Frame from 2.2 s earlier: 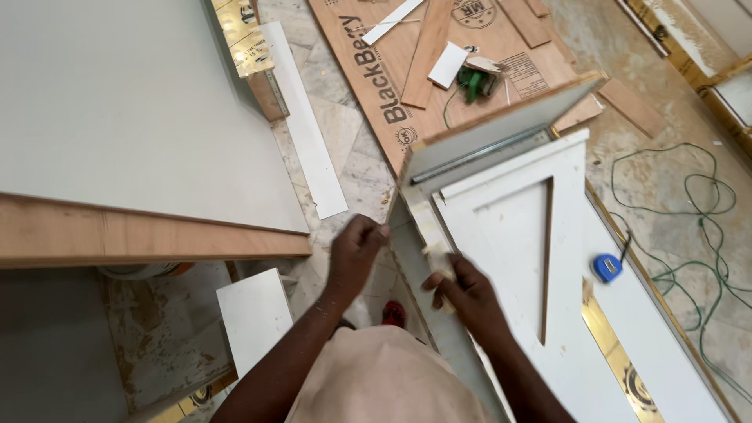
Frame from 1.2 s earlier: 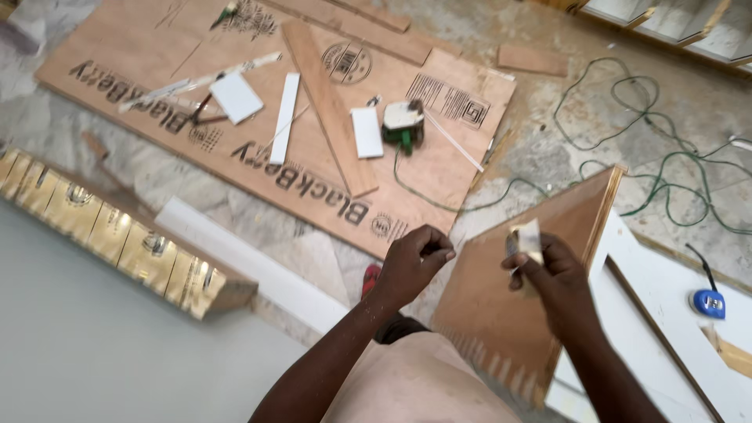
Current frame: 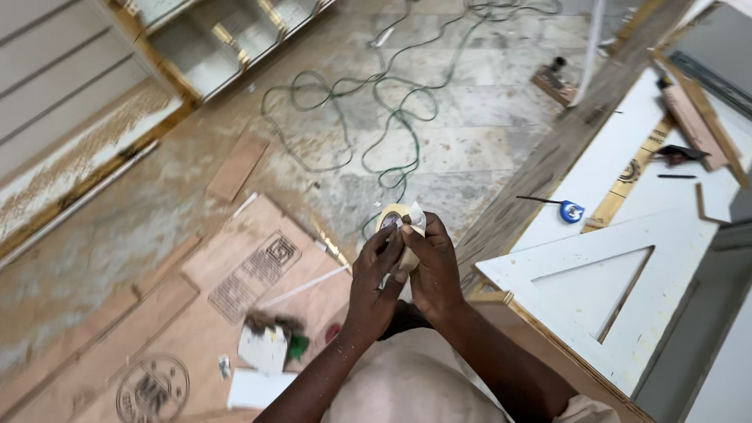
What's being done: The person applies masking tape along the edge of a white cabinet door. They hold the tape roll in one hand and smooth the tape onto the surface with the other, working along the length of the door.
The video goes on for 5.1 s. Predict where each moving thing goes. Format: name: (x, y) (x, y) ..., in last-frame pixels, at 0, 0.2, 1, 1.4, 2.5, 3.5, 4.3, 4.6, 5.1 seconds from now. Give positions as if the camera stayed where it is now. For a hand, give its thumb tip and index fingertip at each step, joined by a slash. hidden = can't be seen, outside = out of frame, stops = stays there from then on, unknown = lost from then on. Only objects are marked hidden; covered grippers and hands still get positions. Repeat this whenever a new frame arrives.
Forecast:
roll of masking tape: (397, 233) (442, 189) (527, 64) (553, 65) outside outside outside outside outside
left hand: (407, 269)/(402, 233) (454, 229)/(457, 193) (494, 36)/(488, 47) (524, 5)/(519, 10) outside outside outside outside outside
right hand: (409, 227)/(408, 219) (460, 179)/(462, 176) (527, 50)/(532, 55) (545, 56)/(555, 63) outside outside outside outside outside

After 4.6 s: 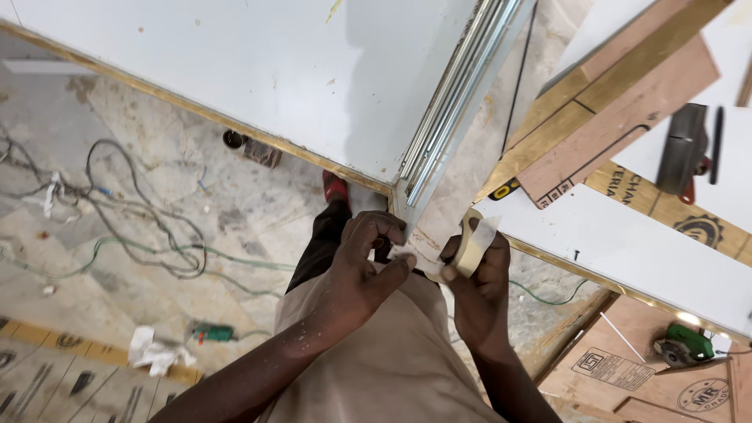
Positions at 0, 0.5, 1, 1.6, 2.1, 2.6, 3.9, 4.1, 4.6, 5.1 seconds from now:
roll of masking tape: (471, 246) (465, 255) (464, 257) (462, 261) (474, 254) (507, 220) (543, 269) (584, 209) (604, 46) outside
left hand: (408, 262)/(397, 241) (409, 258)/(398, 234) (411, 257)/(399, 241) (407, 259)/(396, 229) (404, 225)/(395, 199) (418, 234)/(416, 203) (451, 114)/(442, 90) (512, 25)/outside outside outside
right hand: (445, 270)/(471, 221) (438, 264)/(476, 231) (440, 262)/(475, 226) (438, 262)/(476, 234) (441, 252)/(482, 218) (458, 210)/(512, 185) (537, 267)/(544, 237) (562, 209)/(588, 168) (608, 28)/outside outside

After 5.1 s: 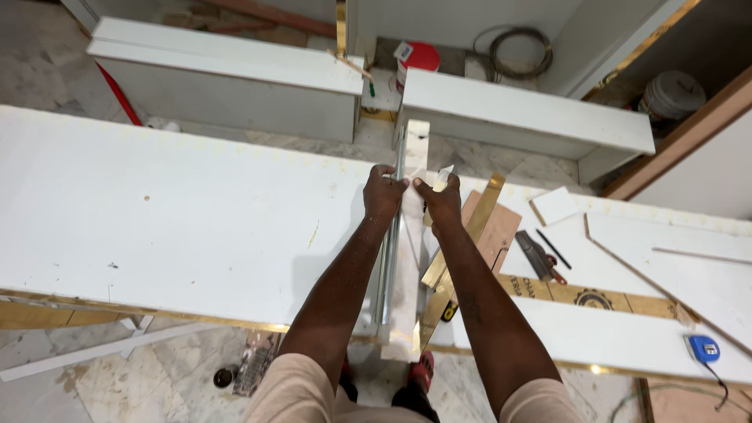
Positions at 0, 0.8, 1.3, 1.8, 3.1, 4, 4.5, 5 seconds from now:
roll of masking tape: (438, 192) (432, 261) (433, 291) (443, 366) (396, 378) stops
left hand: (408, 181)/(391, 172) (400, 248)/(388, 232) (392, 312)/(380, 285) (402, 326)/(394, 290) (403, 336)/(400, 330) (402, 334)/(398, 329) (401, 333)/(399, 310) (399, 332)/(401, 326)
right hand: (415, 180)/(442, 172) (407, 255)/(432, 241) (404, 302)/(433, 273) (442, 346)/(436, 332) (402, 362)/(400, 346) (399, 356)/(393, 349) stops

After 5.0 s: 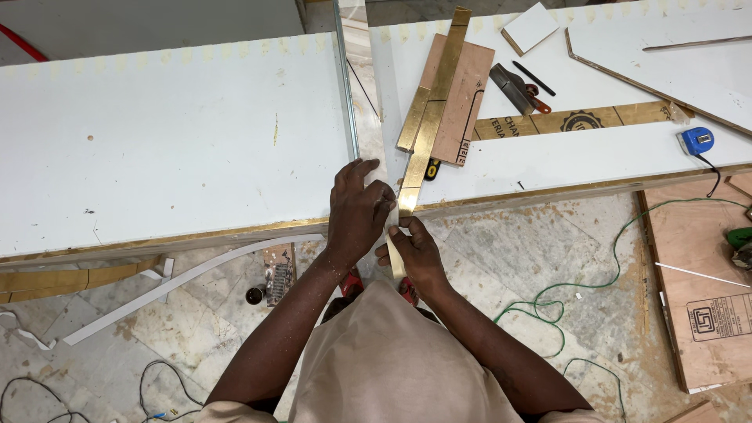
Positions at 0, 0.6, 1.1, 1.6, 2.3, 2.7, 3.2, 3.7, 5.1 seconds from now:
left hand: (388, 205)/(388, 197) (386, 191)/(383, 184) (383, 185)/(384, 180) (384, 185)/(384, 182) (386, 195)/(384, 183) (388, 194)/(385, 186) (390, 205)/(385, 194) (392, 223)/(387, 199) (385, 215)/(388, 204)

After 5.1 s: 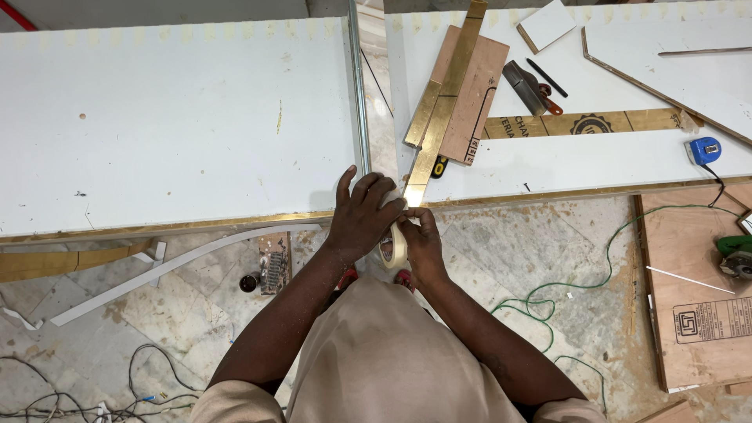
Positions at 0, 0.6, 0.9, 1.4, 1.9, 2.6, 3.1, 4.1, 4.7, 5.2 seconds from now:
roll of masking tape: (394, 246) (392, 246) (389, 246) (365, 262) (402, 288) (383, 272) (390, 260) stops
left hand: (395, 213)/(400, 202) (395, 212)/(398, 203) (396, 212)/(398, 202) (393, 210)/(401, 201) (386, 249)/(376, 217) (385, 231)/(374, 231) (389, 200)/(380, 194) (387, 204)/(380, 182) (392, 197)/(380, 180) (387, 216)/(385, 195)
right hand: (401, 218)/(401, 214) (404, 215)/(399, 215) (405, 213)/(399, 214) (380, 226)/(366, 224) (399, 268)/(407, 257) (377, 261)/(390, 228) (391, 234)/(400, 224) (388, 235)/(394, 226) stops

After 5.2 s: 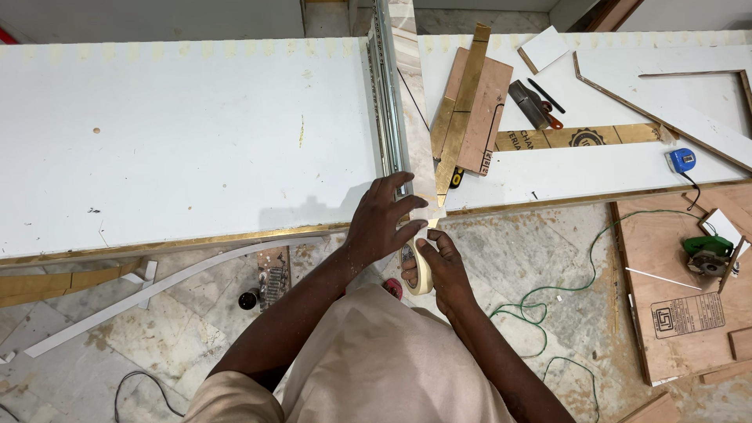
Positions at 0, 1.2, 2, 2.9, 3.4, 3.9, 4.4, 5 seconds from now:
roll of masking tape: (417, 267) (405, 263) (400, 264) (469, 280) (497, 170) (466, 113) (472, 162) (467, 186)
left hand: (422, 225)/(421, 204) (413, 234)/(419, 210) (414, 235)/(420, 211) (408, 248)/(423, 209) (451, 162)/(439, 157) (437, 98)/(427, 103) (396, 150)/(387, 161) (394, 186)/(387, 196)
right hand: (420, 242)/(419, 237) (412, 236)/(408, 234) (414, 233)/(412, 232) (491, 261)/(488, 258) (495, 162)/(487, 143) (453, 102)/(442, 65) (444, 154)/(430, 152) (445, 189)/(433, 183)

